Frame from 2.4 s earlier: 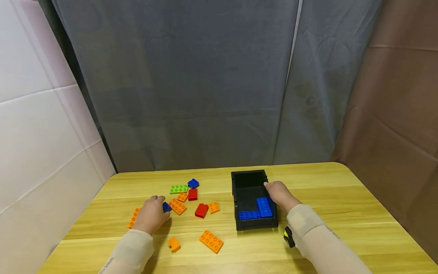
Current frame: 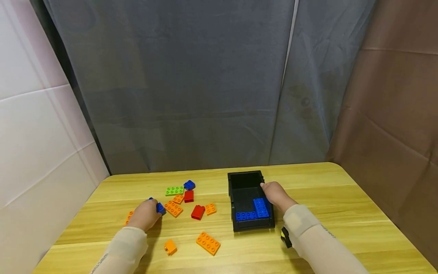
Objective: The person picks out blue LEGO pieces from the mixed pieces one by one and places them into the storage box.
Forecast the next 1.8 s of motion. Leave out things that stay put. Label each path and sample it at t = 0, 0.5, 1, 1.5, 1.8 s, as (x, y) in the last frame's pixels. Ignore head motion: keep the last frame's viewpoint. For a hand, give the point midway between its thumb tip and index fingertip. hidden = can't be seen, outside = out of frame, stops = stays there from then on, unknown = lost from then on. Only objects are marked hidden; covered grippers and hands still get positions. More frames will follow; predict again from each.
flat rectangular blue LEGO piece: (160, 209) (156, 203) (160, 196) (175, 194) (184, 193)
left hand: (151, 210) (147, 206) (152, 198) (168, 195) (176, 195)

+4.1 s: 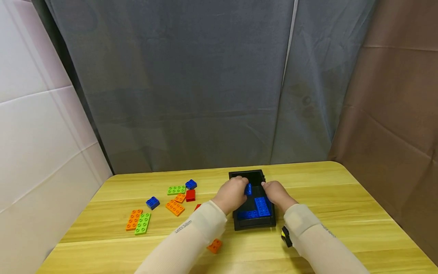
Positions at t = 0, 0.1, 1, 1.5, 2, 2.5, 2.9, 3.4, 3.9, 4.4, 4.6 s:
flat rectangular blue LEGO piece: (248, 190) (248, 189) (250, 196) (252, 203) (252, 205) (253, 206) (253, 206) (253, 206) hidden hidden hidden
left hand: (237, 189) (237, 189) (239, 195) (240, 200) (241, 201) (242, 204) stops

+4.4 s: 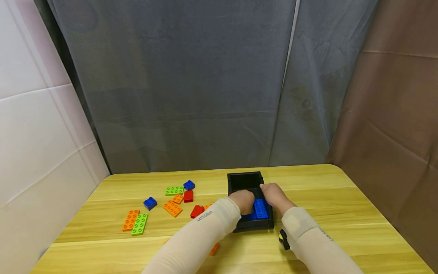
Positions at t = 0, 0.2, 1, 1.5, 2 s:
left hand: (240, 208) (241, 208) (242, 209) (241, 208) (243, 197)

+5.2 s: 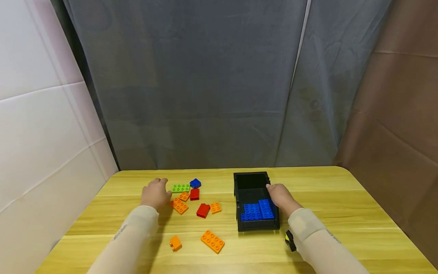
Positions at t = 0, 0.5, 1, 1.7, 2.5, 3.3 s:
left hand: (160, 186) (155, 192) (152, 200) (151, 199) (151, 197) (163, 189)

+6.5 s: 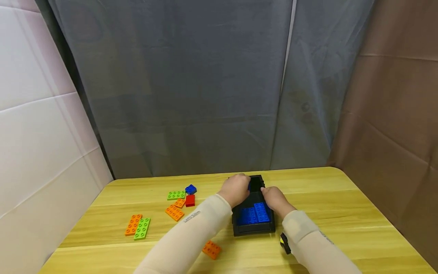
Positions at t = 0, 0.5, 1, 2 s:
left hand: (240, 187) (242, 189) (246, 188) (248, 191)

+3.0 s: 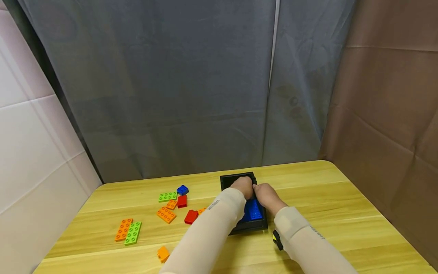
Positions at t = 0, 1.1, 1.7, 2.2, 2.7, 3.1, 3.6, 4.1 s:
left hand: (242, 190) (243, 195) (242, 194) (242, 193) (242, 191) (240, 189) (239, 187) (229, 173)

